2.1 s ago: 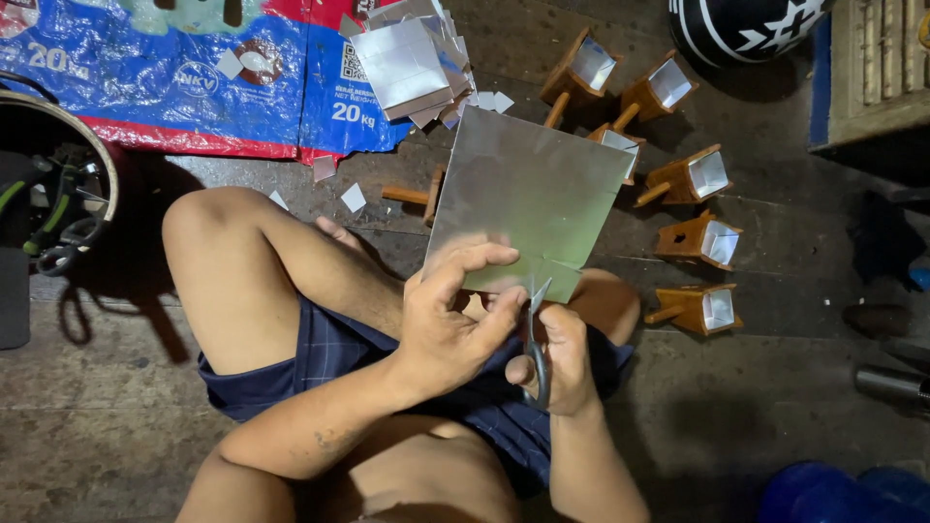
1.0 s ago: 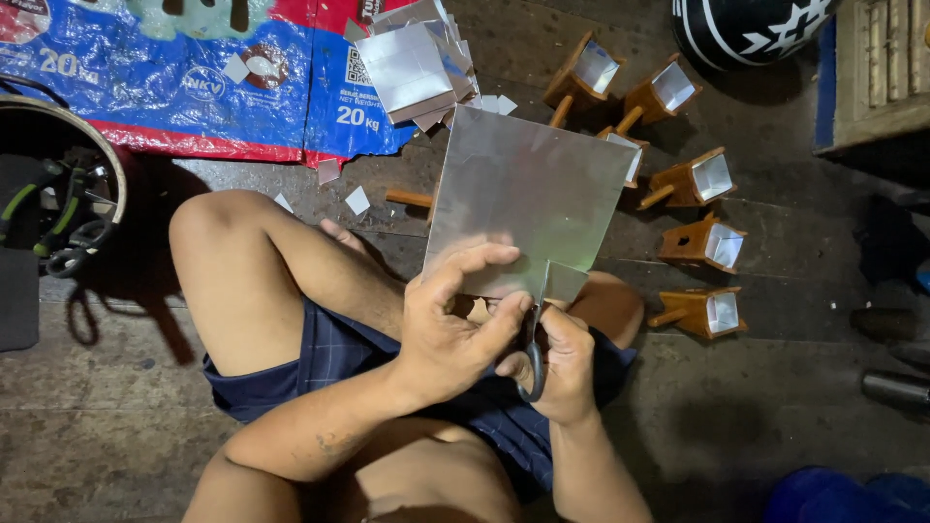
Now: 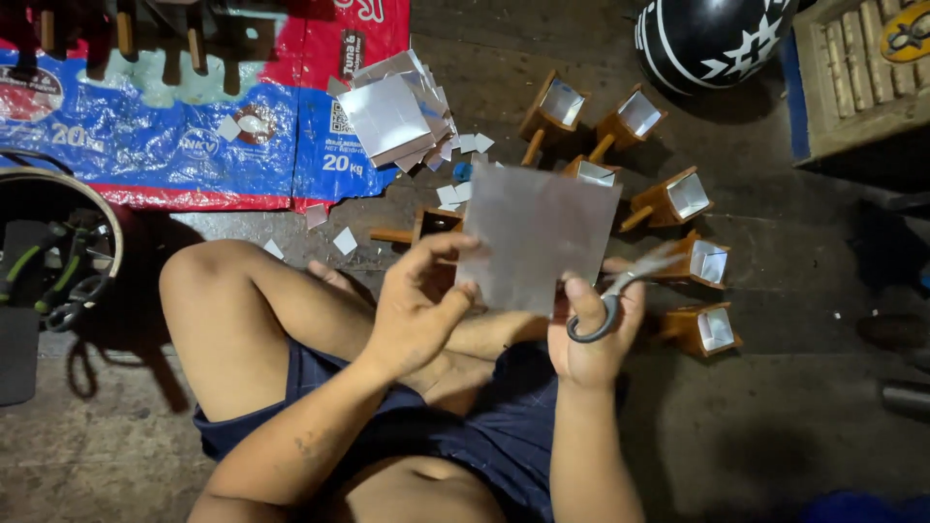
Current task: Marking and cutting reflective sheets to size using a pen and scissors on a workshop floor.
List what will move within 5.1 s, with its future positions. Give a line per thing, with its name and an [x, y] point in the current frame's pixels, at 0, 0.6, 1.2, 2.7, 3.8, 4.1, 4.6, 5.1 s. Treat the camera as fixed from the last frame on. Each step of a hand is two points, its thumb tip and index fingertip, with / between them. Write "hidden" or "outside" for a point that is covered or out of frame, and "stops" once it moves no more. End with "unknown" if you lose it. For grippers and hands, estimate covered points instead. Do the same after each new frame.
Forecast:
reflective silver sheet: [538, 237] [525, 215] [539, 226] [532, 135] [517, 154] [521, 159] [524, 158] [540, 159]
gray-handled scissors: [613, 292] [507, 343] [520, 348] [514, 325] [498, 309] [503, 311] [509, 314] [513, 319]
left hand: [483, 290]/[485, 241] [490, 286]/[479, 233] [505, 302]/[497, 243] [481, 246]/[466, 163] [478, 250]/[459, 171] [478, 253]/[461, 170] [480, 266]/[465, 180] [493, 273]/[471, 191]
right hand: [562, 282]/[604, 270] [482, 371]/[477, 309] [480, 380]/[491, 351] [471, 351]/[468, 293] [448, 338]/[462, 295] [450, 345]/[470, 298] [464, 347]/[484, 298] [462, 355]/[484, 314]

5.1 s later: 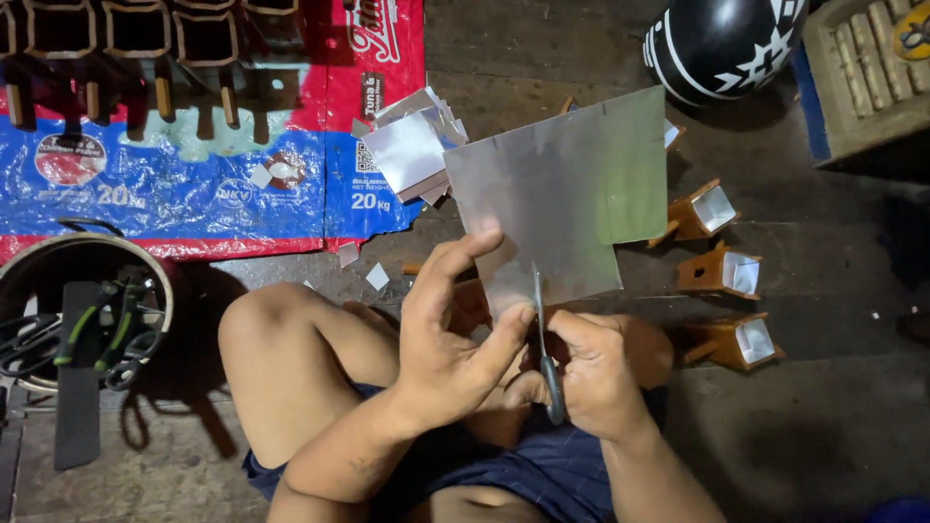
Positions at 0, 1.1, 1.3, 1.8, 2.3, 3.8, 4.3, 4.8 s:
reflective silver sheet: [561, 199] [566, 218] [553, 232] [502, 206] [497, 209] [509, 214] stops
left hand: [522, 314]/[494, 236] [523, 333]/[506, 263] [504, 286]/[507, 244] [522, 283]/[495, 239] [528, 292]/[485, 225] [527, 310]/[497, 247] [525, 307]/[503, 241] [525, 307]/[502, 238]
right hand: [498, 396]/[514, 351] [501, 392]/[530, 365] [502, 403]/[521, 366] [491, 388]/[506, 332] [503, 394]/[510, 348] [518, 401]/[497, 321] [519, 390]/[510, 354] [507, 389]/[507, 330]

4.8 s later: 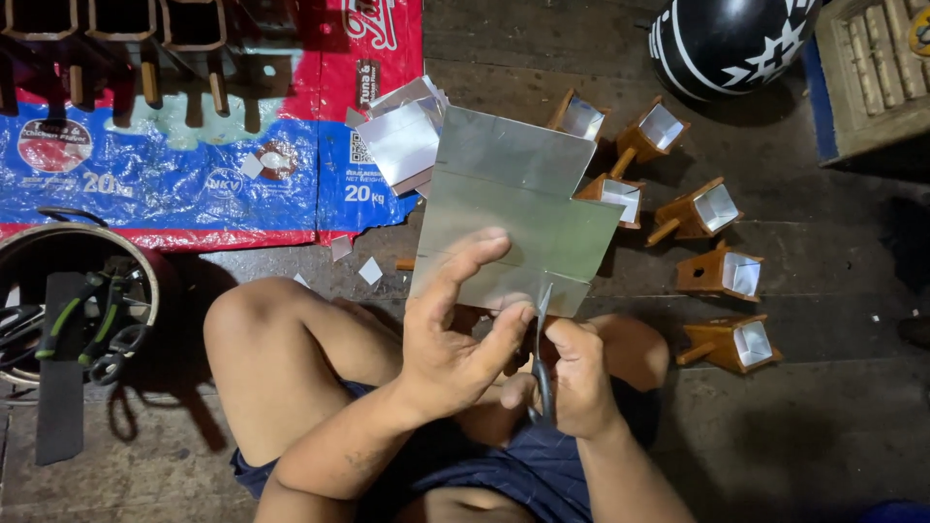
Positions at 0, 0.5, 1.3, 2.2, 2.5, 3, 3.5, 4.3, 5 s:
reflective silver sheet: [510, 215] [516, 219] [553, 232] [555, 235] [557, 245] [554, 235] [533, 214] [549, 218] [554, 218]
gray-handled scissors: [539, 360] [539, 360] [635, 340] [647, 345] [639, 308] [685, 325] [643, 281] [543, 349] [544, 349]
left hand: [521, 315]/[498, 244] [525, 318]/[504, 250] [539, 294]/[519, 244] [532, 318]/[513, 254] [539, 324]/[509, 225] [549, 310]/[484, 209] [489, 270]/[454, 196] [521, 295]/[488, 218] [522, 294]/[479, 204]
right hand: [501, 400]/[503, 336] [492, 391]/[501, 341] [582, 300]/[645, 310] [566, 342]/[627, 314] [600, 327]/[613, 300] [610, 288]/[673, 291] [654, 280]/[633, 241] [499, 383]/[510, 335] [515, 380]/[500, 296]

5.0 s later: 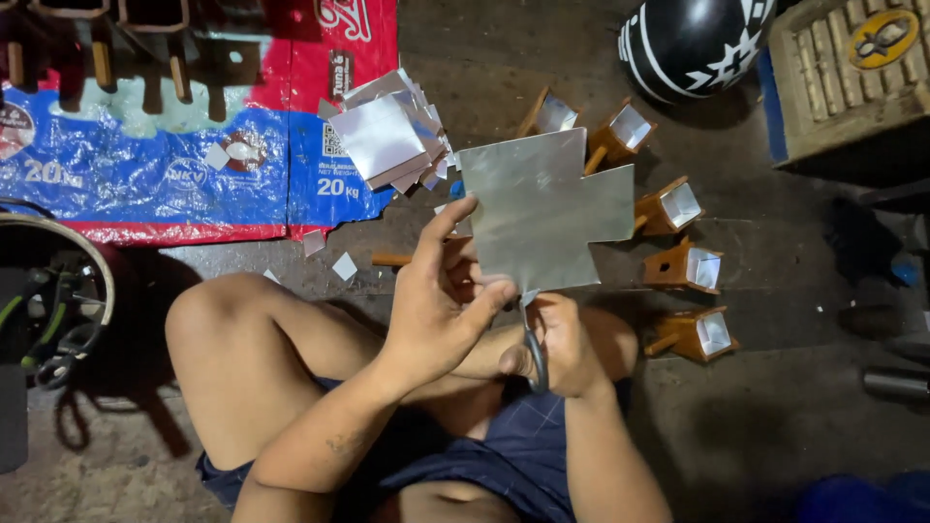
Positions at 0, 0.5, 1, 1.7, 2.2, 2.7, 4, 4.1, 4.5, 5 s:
reflective silver sheet: [541, 211] [531, 216] [533, 213] [543, 215] [540, 213] [535, 211] [501, 208] [490, 206] stops
gray-handled scissors: [530, 340] [531, 340] [532, 340] [538, 342] [531, 341] [529, 337] [518, 354] [524, 341] stops
left hand: [509, 286]/[466, 197] [508, 296]/[462, 201] [514, 293]/[484, 217] [512, 306]/[490, 222] [511, 309]/[482, 222] [508, 309]/[483, 219] [491, 260]/[480, 224] [499, 266]/[485, 233] [498, 272]/[491, 227] [505, 278]/[487, 228]
right hand: [504, 370]/[485, 290] [509, 364]/[484, 298] [510, 368]/[489, 294] [506, 367]/[497, 310] [491, 369]/[490, 301] [481, 362]/[496, 321] [482, 401]/[481, 343] [486, 364]/[500, 333] [483, 359]/[486, 313] [488, 353]/[489, 315]

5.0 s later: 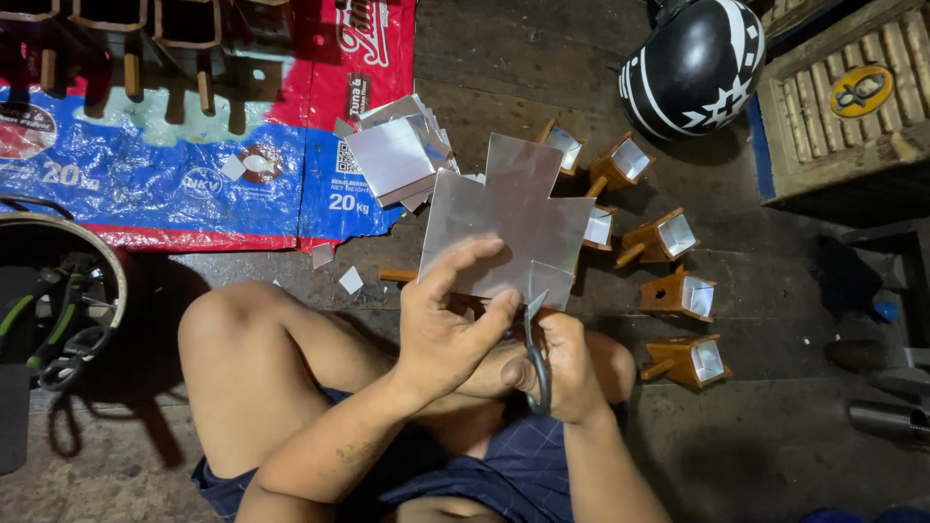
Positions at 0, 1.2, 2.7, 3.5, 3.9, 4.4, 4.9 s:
reflective silver sheet: [507, 227] [506, 223] [554, 235] [552, 226] [561, 234] stops
gray-handled scissors: [532, 350] [526, 348] [647, 300] [534, 361] stops
left hand: [516, 294]/[501, 246] [512, 296]/[496, 245] [532, 313]/[497, 242] [507, 288]/[498, 238] [517, 300]/[505, 243] stops
right hand: [496, 366]/[495, 330] [485, 374]/[494, 338] [590, 273]/[637, 273] [501, 407]/[492, 343] [496, 375]/[499, 331] [498, 374]/[501, 338] [496, 377]/[504, 347]

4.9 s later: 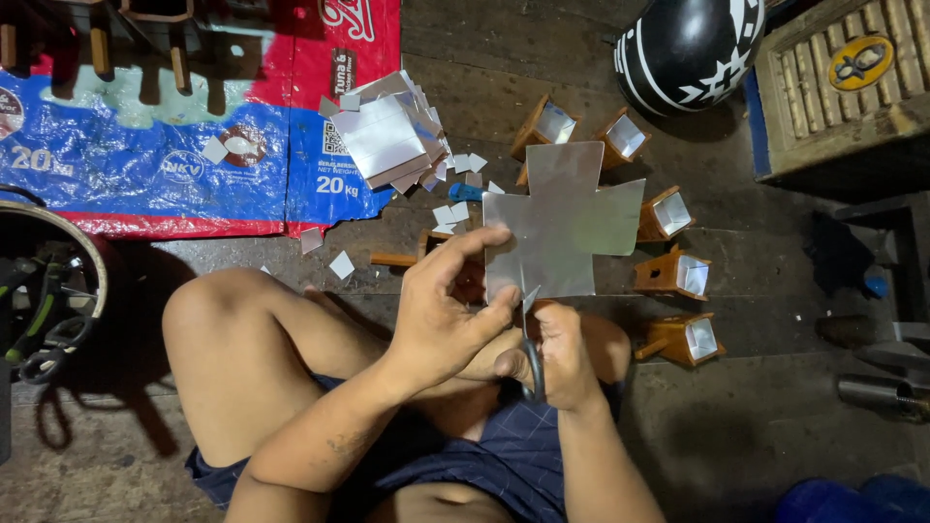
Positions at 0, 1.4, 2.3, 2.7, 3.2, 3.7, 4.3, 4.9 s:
reflective silver sheet: [559, 222] [557, 212] [499, 204] stops
left hand: [514, 290]/[506, 235] [512, 300]/[503, 239] [497, 263]/[497, 244] [504, 268]/[496, 238] [505, 270]/[496, 237] [509, 275]/[501, 240] stops
right hand: [490, 364]/[498, 333] [482, 362]/[492, 325] [484, 370]/[484, 313] [480, 354]/[477, 306] [472, 368]/[477, 317] [489, 372]/[476, 291] [479, 370]/[492, 323] [472, 368]/[484, 315]

